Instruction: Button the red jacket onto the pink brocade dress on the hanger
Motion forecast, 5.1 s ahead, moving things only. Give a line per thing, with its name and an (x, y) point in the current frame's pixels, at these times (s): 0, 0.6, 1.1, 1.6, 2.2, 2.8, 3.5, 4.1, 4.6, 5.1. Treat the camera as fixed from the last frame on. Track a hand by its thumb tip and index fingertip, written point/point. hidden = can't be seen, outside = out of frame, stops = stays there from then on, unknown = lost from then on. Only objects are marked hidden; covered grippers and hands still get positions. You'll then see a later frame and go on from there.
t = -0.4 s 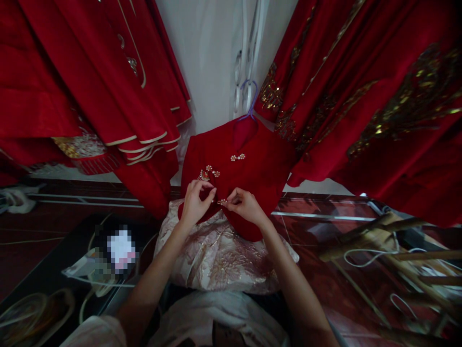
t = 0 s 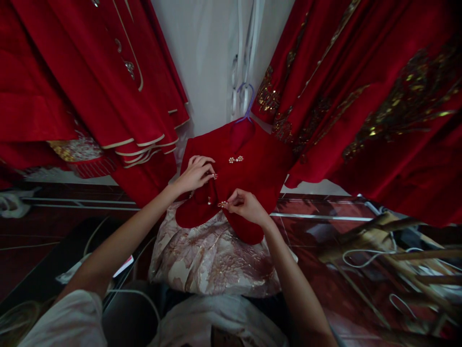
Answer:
red jacket with flower buttons: (232, 180) (235, 182) (235, 182) (232, 181) (237, 141) (237, 151) (188, 186) stops
pink brocade dress: (220, 255) (220, 255) (220, 255) (220, 255) (226, 228) (227, 226) (226, 227) stops
purple wire hanger: (246, 117) (246, 117) (246, 117) (246, 117) (246, 117) (248, 127) (244, 129) (243, 129) (244, 130) (248, 130)
left hand: (212, 175)/(213, 175) (238, 162)/(238, 157) (240, 162)/(238, 162) (223, 154)/(221, 156) (218, 142)/(215, 140) (206, 146)/(205, 150) (190, 157)/(184, 165) (240, 176)/(238, 179) (238, 182)/(235, 185) (245, 171)/(246, 177)
right hand: (225, 206)/(230, 203) (229, 213)/(233, 208) (232, 215)/(231, 212) (220, 144)/(235, 137) (278, 141)/(278, 143) (299, 138)/(290, 145) (289, 167)/(287, 169) (284, 154)/(284, 154) (315, 157)/(315, 158) (284, 137)/(286, 137)

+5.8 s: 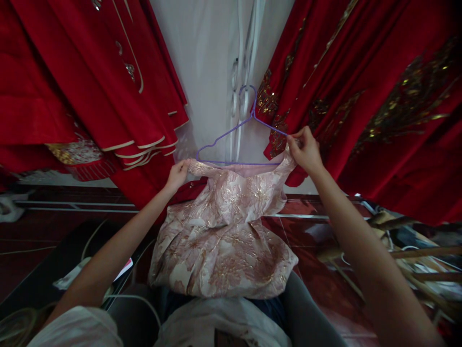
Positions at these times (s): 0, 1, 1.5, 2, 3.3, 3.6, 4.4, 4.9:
red jacket with flower buttons: (188, 192) (188, 192) (185, 186) (175, 184) (217, 174) (211, 172) (204, 167) (209, 162)
pink brocade dress: (227, 229) (227, 228) (228, 222) (227, 229) (242, 233) (224, 235) stops
left hand: (190, 160)/(193, 165) (197, 185)/(197, 177) (192, 179)/(189, 175) (190, 163)/(189, 164) (235, 126)/(235, 129) (226, 140)/(224, 145) (220, 135)/(220, 142) (223, 140)/(218, 145)
right hand: (289, 137)/(292, 138) (288, 132)/(296, 140) (288, 132)/(295, 141) (285, 133)/(294, 141) (282, 137)/(285, 146) unknown

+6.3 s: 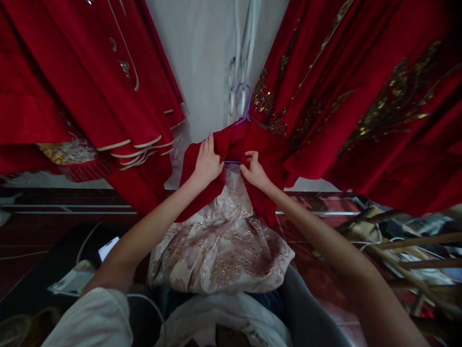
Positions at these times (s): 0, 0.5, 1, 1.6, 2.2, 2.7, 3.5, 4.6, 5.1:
red jacket with flower buttons: (232, 159) (233, 170) (231, 173) (232, 174) (232, 174) (233, 174) (236, 174) (233, 167) (232, 167)
left hand: (224, 162)/(223, 160) (230, 176)/(227, 167) (234, 171)/(230, 168) (237, 173)/(237, 170) (236, 173)/(238, 173) (235, 180)/(236, 173) (242, 184)/(240, 180) (208, 174)/(207, 171) (211, 175)/(209, 171)
right hand: (241, 165)/(246, 155) (238, 177)/(241, 163) (236, 174)/(239, 164) (241, 170)/(237, 163) (239, 170)/(238, 163) (246, 175)/(247, 161) (247, 188)/(253, 181) (213, 173)/(213, 170) (214, 171)/(212, 169)

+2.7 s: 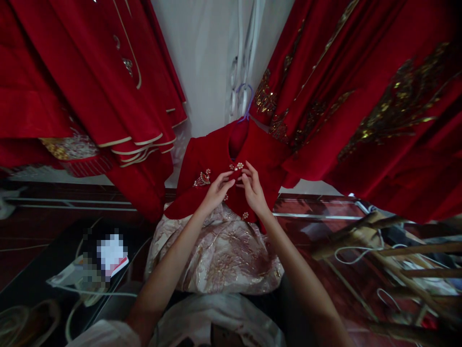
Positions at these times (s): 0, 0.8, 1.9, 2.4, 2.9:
left hand: (233, 181)/(235, 173) (240, 185)/(238, 181) (207, 173)/(205, 171) (210, 175)/(208, 171) (204, 175)/(206, 172)
right hand: (244, 176)/(246, 162) (245, 189)/(251, 182) (212, 172)/(211, 169) (212, 171)/(211, 168) (218, 176)/(214, 172)

